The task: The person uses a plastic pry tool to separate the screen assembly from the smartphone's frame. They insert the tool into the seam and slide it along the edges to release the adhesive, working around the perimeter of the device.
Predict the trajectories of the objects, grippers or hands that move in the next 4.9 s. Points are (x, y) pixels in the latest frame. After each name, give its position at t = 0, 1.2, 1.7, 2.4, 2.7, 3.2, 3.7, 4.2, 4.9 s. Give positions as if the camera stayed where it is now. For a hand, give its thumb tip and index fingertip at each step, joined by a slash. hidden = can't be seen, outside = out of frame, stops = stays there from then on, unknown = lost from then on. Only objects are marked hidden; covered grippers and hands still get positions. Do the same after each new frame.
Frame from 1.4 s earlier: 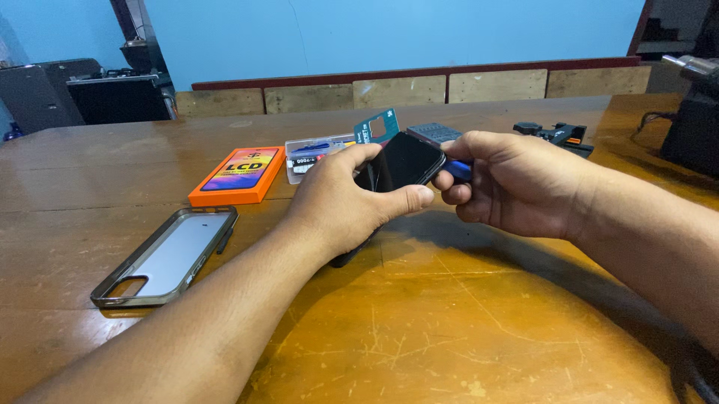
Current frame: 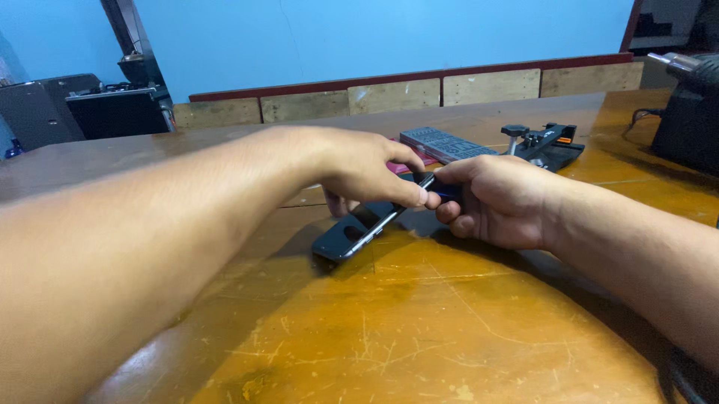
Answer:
black smartphone: (371, 219) (374, 214) (373, 180) (376, 156) (379, 157) (407, 175) (418, 207) (399, 197) (374, 207)
blue plastic pry pick: (446, 192) (445, 186) (434, 157) (437, 154) (438, 153) (450, 125) hidden hidden (413, 178)
left hand: (439, 208)/(419, 167) (417, 212)/(373, 154) (411, 192)/(366, 126) (407, 183)/(364, 93) (401, 189)/(376, 96) (407, 223)/(423, 131) (400, 252)/(452, 168) (391, 238)/(406, 181) (384, 155)/(385, 204)
right hand: (439, 172)/(429, 181) (438, 164)/(425, 178) (431, 128)/(410, 155) (424, 125)/(404, 137) (442, 129)/(411, 137) (451, 108)/(440, 125) (435, 159)/(417, 176) (441, 165)/(413, 178) (416, 159)/(392, 175)

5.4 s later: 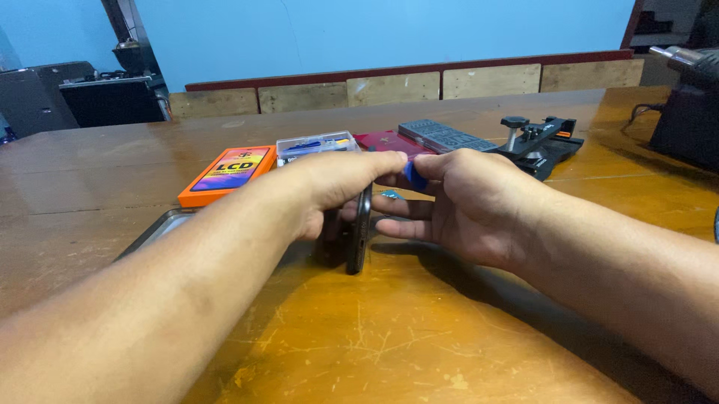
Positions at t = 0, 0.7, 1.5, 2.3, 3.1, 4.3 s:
black smartphone: (359, 224) (391, 206) (329, 157) (338, 156) (341, 155) (345, 153)
blue plastic pry pick: (412, 173) (431, 178) (388, 169) (386, 176) (396, 156) (409, 143)
left hand: (410, 159)/(409, 185) (437, 153)/(433, 177) (315, 97)/(330, 122) (315, 97)/(327, 123) (324, 96)/(327, 120) (347, 95)/(324, 144)
right hand: (420, 151)/(388, 166) (423, 147)/(398, 155) (376, 175)/(398, 179) (373, 186)/(397, 189) (385, 162)/(400, 166) (402, 144)/(407, 150)

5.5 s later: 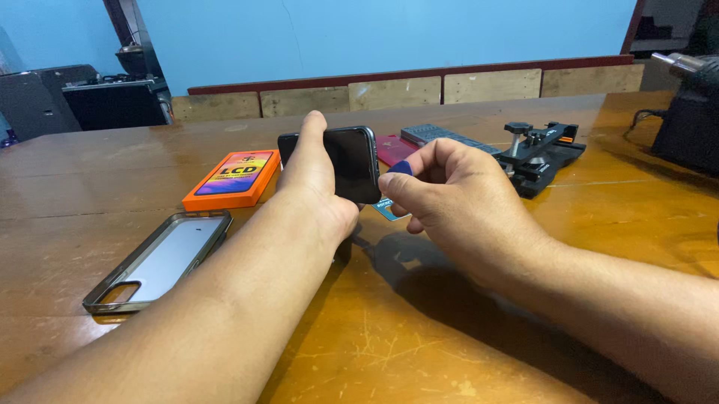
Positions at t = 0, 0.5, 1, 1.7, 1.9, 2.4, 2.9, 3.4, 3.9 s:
black smartphone: (337, 165) (338, 164) (345, 163) (350, 157) (350, 157) (341, 170) (338, 168) (344, 169) (348, 169)
blue plastic pry pick: (400, 169) (397, 172) (405, 153) (413, 137) (412, 135) (397, 156) (392, 170) (397, 152) (404, 141)
left hand: (314, 113)/(332, 135) (312, 108)/(325, 135) (319, 100)/(328, 133) (343, 101)/(326, 145) (341, 100)/(325, 149) (317, 111)/(329, 144) (311, 114)/(326, 143) (321, 114)/(326, 141) (329, 113)/(335, 138)
right hand: (384, 174)/(397, 183) (383, 178)/(398, 183) (392, 160)/(406, 166) (401, 145)/(411, 149) (403, 139)/(405, 146) (395, 158)/(397, 166) (384, 181)/(400, 184) (394, 160)/(407, 164) (399, 148)/(412, 153)

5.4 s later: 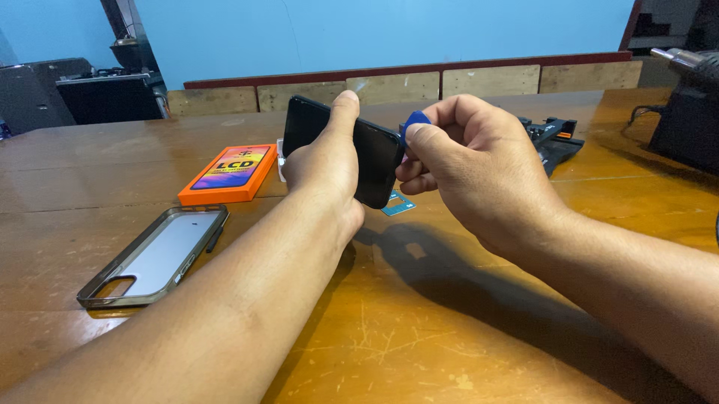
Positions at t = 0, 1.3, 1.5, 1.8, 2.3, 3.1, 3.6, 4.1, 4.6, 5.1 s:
black smartphone: (357, 155) (338, 162) (339, 161) (342, 162) (350, 162) (358, 164) (359, 158) (359, 157) (351, 150) (353, 162)
blue plastic pry pick: (415, 121) (392, 157) (393, 162) (395, 159) (408, 135) (414, 125) (416, 122) (414, 134) (416, 138) (420, 135)
left hand: (345, 87)/(331, 131) (316, 99)/(331, 130) (315, 105)/(329, 134) (317, 107)/(329, 134) (332, 104)/(338, 130) (337, 101)/(345, 134) (349, 99)/(345, 136) (361, 98)/(313, 142) (372, 101)/(290, 145) (351, 105)/(329, 143)
right hand: (411, 126)/(410, 135) (389, 161)/(402, 168) (384, 168)/(403, 177) (387, 165)/(404, 174) (401, 139)/(417, 146) (407, 129)/(423, 134) (412, 126)/(421, 134) (412, 137)/(422, 144) (411, 142)/(421, 149) (415, 141)/(425, 146)

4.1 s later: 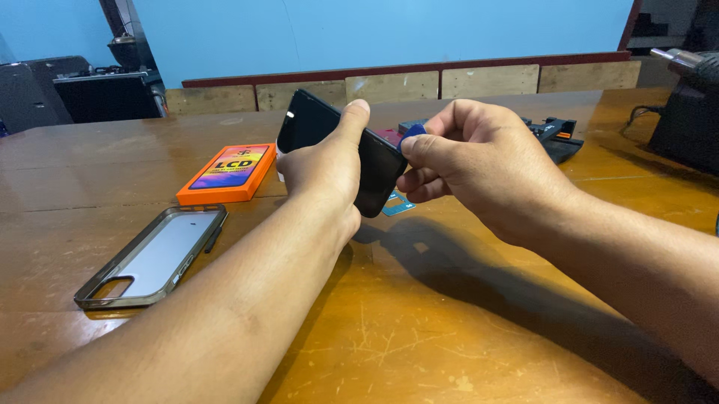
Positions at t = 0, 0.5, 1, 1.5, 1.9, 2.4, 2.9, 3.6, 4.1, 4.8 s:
black smartphone: (357, 157) (349, 149) (351, 162) (349, 164) (352, 162) (350, 166) (357, 159) (349, 165) (342, 162) (349, 164)
blue plastic pry pick: (412, 134) (414, 138) (418, 135) (408, 143) (412, 140) (407, 138) (419, 124) (420, 121) (397, 169) (406, 140)
left hand: (359, 98)/(310, 142) (370, 100)/(287, 144) (349, 104)/(327, 142) (334, 109)/(336, 138) (331, 105)/(335, 147) (326, 106)/(336, 139) (335, 101)/(342, 135) (332, 102)/(340, 137) (313, 109)/(328, 140) (323, 107)/(335, 135)
right hand: (411, 137)/(420, 144) (409, 142)/(419, 149) (413, 140)/(424, 145) (403, 150)/(417, 155) (408, 149)/(422, 151) (404, 144)/(413, 151) (413, 134)/(420, 135) (414, 129)/(421, 135) (391, 181)/(408, 182) (400, 148)/(414, 152)

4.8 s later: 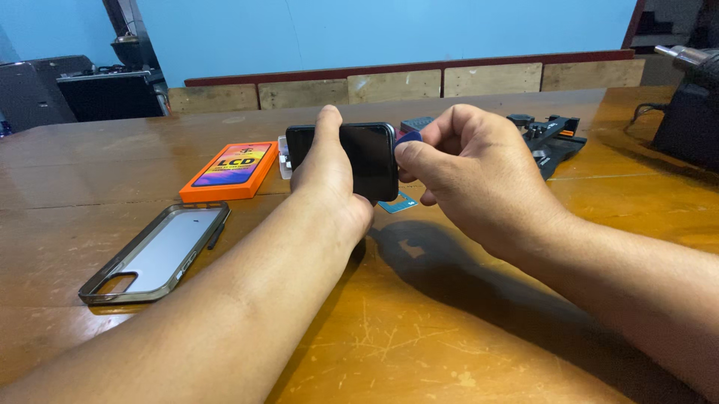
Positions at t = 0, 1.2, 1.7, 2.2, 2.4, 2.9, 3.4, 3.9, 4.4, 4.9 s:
black smartphone: (351, 163) (360, 157) (359, 156) (350, 152) (351, 151) (354, 150) (362, 150) (371, 151) (374, 148) (373, 154)
blue plastic pry pick: (408, 138) (418, 117) (414, 122) (414, 129) (412, 130) (415, 128) (418, 126) (423, 121) (423, 115) (422, 126)
left hand: (325, 106)/(337, 134) (342, 97)/(343, 139) (352, 98)/(318, 151) (365, 99)/(303, 146) (369, 104)/(307, 146) (374, 105)/(285, 147) (386, 102)/(318, 143) (381, 102)/(314, 144) (389, 95)/(331, 139) (386, 101)/(325, 146)
right hand: (402, 146)/(416, 151) (413, 126)/(420, 130) (411, 129)/(413, 138) (412, 133)/(415, 141) (412, 135)/(418, 142) (413, 133)/(418, 143) (417, 129)/(421, 140) (418, 125)/(425, 136) (421, 119)/(426, 128) (418, 134)/(420, 146)

